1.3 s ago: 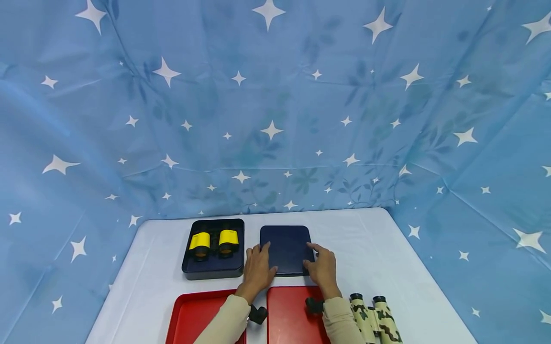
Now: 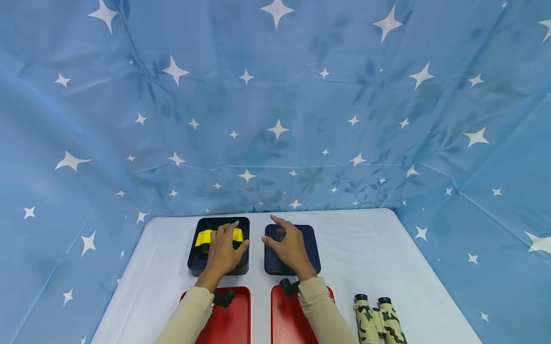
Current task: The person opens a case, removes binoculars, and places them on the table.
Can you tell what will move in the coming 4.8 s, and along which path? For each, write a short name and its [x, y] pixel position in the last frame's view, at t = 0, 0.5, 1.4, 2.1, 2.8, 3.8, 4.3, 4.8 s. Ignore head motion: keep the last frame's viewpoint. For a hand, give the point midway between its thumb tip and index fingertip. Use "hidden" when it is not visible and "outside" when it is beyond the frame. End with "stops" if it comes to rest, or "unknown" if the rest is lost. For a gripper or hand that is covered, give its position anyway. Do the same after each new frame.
yellow and black binoculars: [219, 239] [219, 239] [219, 239] [224, 243] [224, 243] [223, 241] [223, 235] [234, 230]
left hand: [247, 231] [226, 229] [216, 236] [218, 237] [220, 237] [219, 236] [217, 232] [229, 228]
right hand: [270, 227] [256, 227] [237, 231] [237, 235] [238, 237] [237, 237] [238, 233] [249, 228]

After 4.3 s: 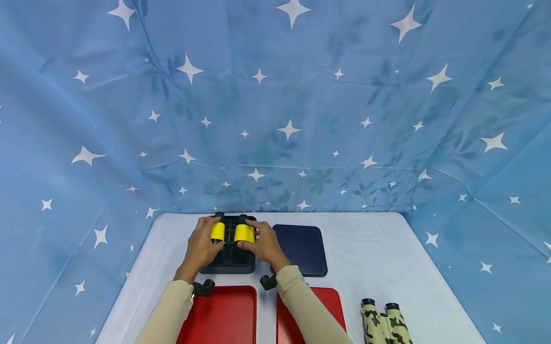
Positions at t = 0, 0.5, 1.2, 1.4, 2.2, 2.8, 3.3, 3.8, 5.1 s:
yellow and black binoculars: [231, 233] [242, 229] [265, 229] [273, 231] [297, 237] [315, 240] [326, 245] [334, 248] [353, 258]
left hand: [225, 230] [237, 227] [260, 227] [266, 228] [286, 234] [299, 237] [309, 240] [316, 243] [336, 256]
right hand: [246, 232] [257, 228] [281, 230] [288, 231] [314, 239] [333, 243] [344, 247] [353, 250] [372, 260]

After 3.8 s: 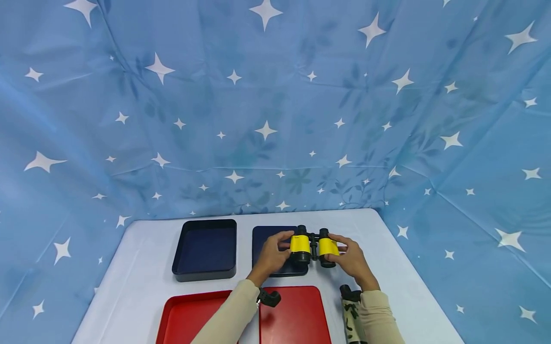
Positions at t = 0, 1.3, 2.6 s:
yellow and black binoculars: [313, 246] [332, 255] [337, 254]
left hand: [296, 243] [316, 253] [318, 250]
right hand: [331, 246] [349, 255] [349, 244]

